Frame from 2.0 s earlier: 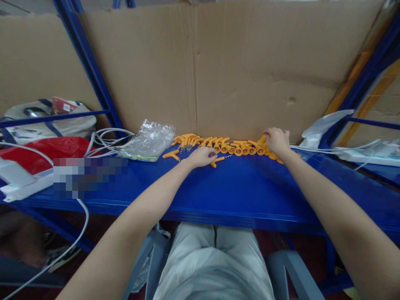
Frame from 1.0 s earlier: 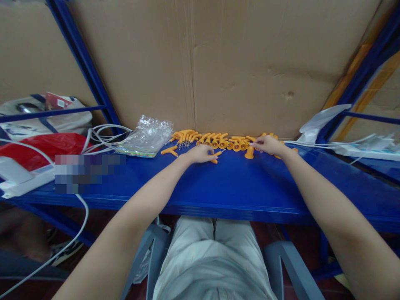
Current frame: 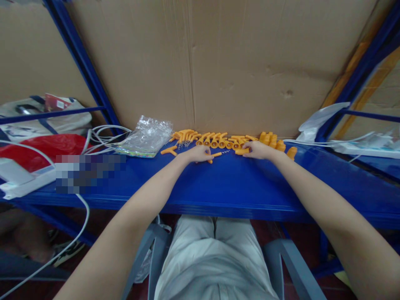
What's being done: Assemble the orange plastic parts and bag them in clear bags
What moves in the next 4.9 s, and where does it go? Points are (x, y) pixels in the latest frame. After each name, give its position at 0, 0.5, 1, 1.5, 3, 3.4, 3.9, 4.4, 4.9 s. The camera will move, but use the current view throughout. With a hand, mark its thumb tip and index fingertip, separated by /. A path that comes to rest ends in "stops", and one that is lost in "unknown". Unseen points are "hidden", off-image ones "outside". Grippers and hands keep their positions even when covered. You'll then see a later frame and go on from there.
orange T-handle corkscrew: (214, 156) (215, 156) (212, 149) (212, 147) (211, 146) (211, 146) (211, 146) (211, 146) (217, 138)
orange plastic corkscrew sleeve: (241, 152) (234, 153) (230, 148) (229, 148) (228, 145) (228, 145) (228, 145) (228, 146) (233, 138)
left hand: (215, 159)/(210, 161) (213, 158)/(211, 158) (210, 152)/(210, 147) (210, 151)/(211, 145) (211, 149)/(211, 144) (210, 149)/(211, 144) (211, 150)/(211, 145) (211, 150)/(211, 145) (212, 146)/(211, 135)
right hand: (243, 155)/(240, 151) (235, 155)/(230, 151) (231, 152)/(226, 146) (231, 142)/(234, 152) (232, 137)/(235, 150) (232, 146)/(233, 145) (232, 138)/(236, 152) (232, 138)/(234, 150) (236, 141)/(237, 136)

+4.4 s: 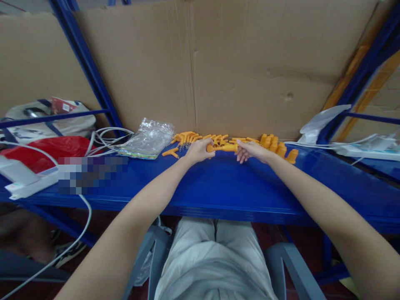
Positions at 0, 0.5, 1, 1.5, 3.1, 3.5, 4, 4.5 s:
orange T-handle corkscrew: (212, 148) (218, 140) (251, 132) (250, 134) (253, 139) stops
orange plastic corkscrew sleeve: (229, 148) (234, 140) (262, 136) (258, 142) (258, 145) (258, 145) hidden hidden
orange T-handle corkscrew: (172, 152) (172, 152) (172, 152) (172, 152) hidden (195, 162) (210, 159) (210, 159)
orange plastic corkscrew sleeve: hidden hidden hidden hidden (271, 150) (271, 150) (259, 154) hidden
left hand: (212, 152)/(213, 147) (213, 148)/(213, 137) (210, 148)/(213, 144) (210, 149)/(214, 145) unknown
right hand: (233, 140)/(235, 152) (237, 143)/(238, 138) (258, 136)/(263, 134) (253, 141)/(261, 142) (275, 135)/(272, 135) (272, 143)/(271, 144) (256, 154)/(259, 153) unknown

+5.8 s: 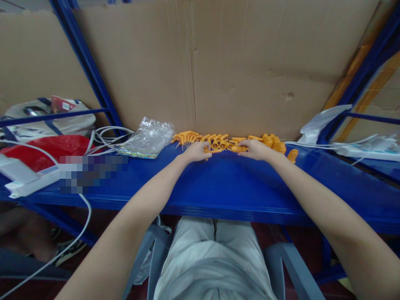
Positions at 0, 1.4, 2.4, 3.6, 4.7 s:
orange T-handle corkscrew: (209, 151) (211, 148) (211, 148) (211, 148) (250, 135)
orange plastic corkscrew sleeve: (239, 149) (229, 148) (229, 148) (228, 147) (257, 142)
left hand: (209, 154)/(209, 151) (210, 152)/(211, 146) (210, 152)/(211, 146) (210, 152)/(212, 146) (192, 148)/(189, 143)
right hand: (237, 153)/(235, 148) (230, 145)/(232, 148) (231, 146)/(234, 152) (231, 150)/(232, 147) (259, 142)/(250, 139)

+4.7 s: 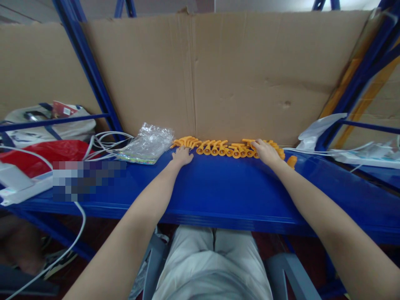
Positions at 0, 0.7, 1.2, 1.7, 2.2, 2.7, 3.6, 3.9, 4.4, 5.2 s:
orange T-handle corkscrew: hidden hidden (185, 148) (190, 151) (192, 160) (204, 156) (206, 154) (213, 156) (211, 153) (211, 153)
orange plastic corkscrew sleeve: (279, 159) (279, 159) (279, 159) (258, 160) (247, 160) (234, 161) (234, 158) (234, 158) (231, 155) (230, 155)
left hand: (191, 154)/(189, 149) (188, 155)/(189, 151) (186, 153)/(188, 151) (186, 155)/(188, 152) (183, 161)/(189, 159) (199, 157)/(205, 155) (204, 157)/(208, 154) (212, 158)/(215, 157) (210, 156)/(213, 154) (211, 156)/(213, 154)
right hand: (258, 148)/(249, 145) (273, 140)/(267, 137) (272, 159)/(276, 158) (253, 168)/(257, 165) (247, 163)/(246, 160) (235, 163)/(232, 159) (233, 160)/(231, 155) (233, 159)/(228, 155) (234, 158)/(232, 150) (232, 157)/(234, 153)

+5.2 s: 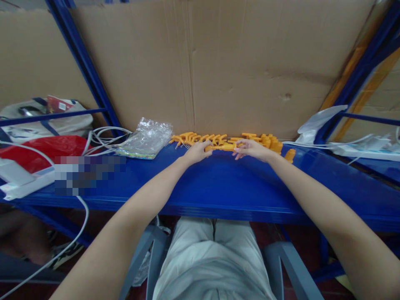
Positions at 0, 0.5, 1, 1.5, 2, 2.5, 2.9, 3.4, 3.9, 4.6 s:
left hand: (210, 151)/(212, 149) (210, 151)/(212, 148) (210, 151)/(212, 149) (210, 151)/(212, 150) (211, 151)/(215, 149) (213, 150)/(216, 148) (215, 152)/(216, 152) (217, 152)/(219, 148) stops

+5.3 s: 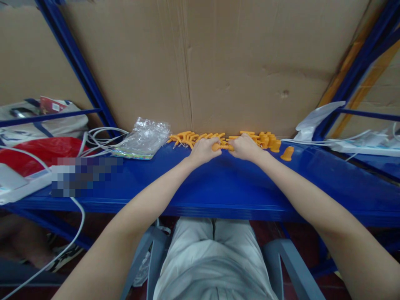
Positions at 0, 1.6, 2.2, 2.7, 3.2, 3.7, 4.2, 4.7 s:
orange T-handle corkscrew: (217, 147) (249, 134) stops
orange plastic corkscrew sleeve: (228, 147) (258, 141) stops
orange T-handle corkscrew: hidden hidden (181, 142) (191, 160) (192, 159) (198, 157) (207, 153) (208, 154)
orange plastic corkscrew sleeve: (275, 145) hidden (274, 146) (275, 148) (258, 150) (239, 153) (235, 149) (235, 149)
left hand: (217, 150)/(219, 145) (192, 150)/(197, 144) (192, 149)/(194, 148) (201, 150)/(198, 152) (199, 156)/(188, 159) (200, 158)/(197, 160) (206, 155)/(205, 152) (207, 156)/(206, 151)
right hand: (230, 148)/(230, 148) (258, 141)/(256, 134) (277, 142)/(273, 136) (276, 144)/(275, 143) unknown

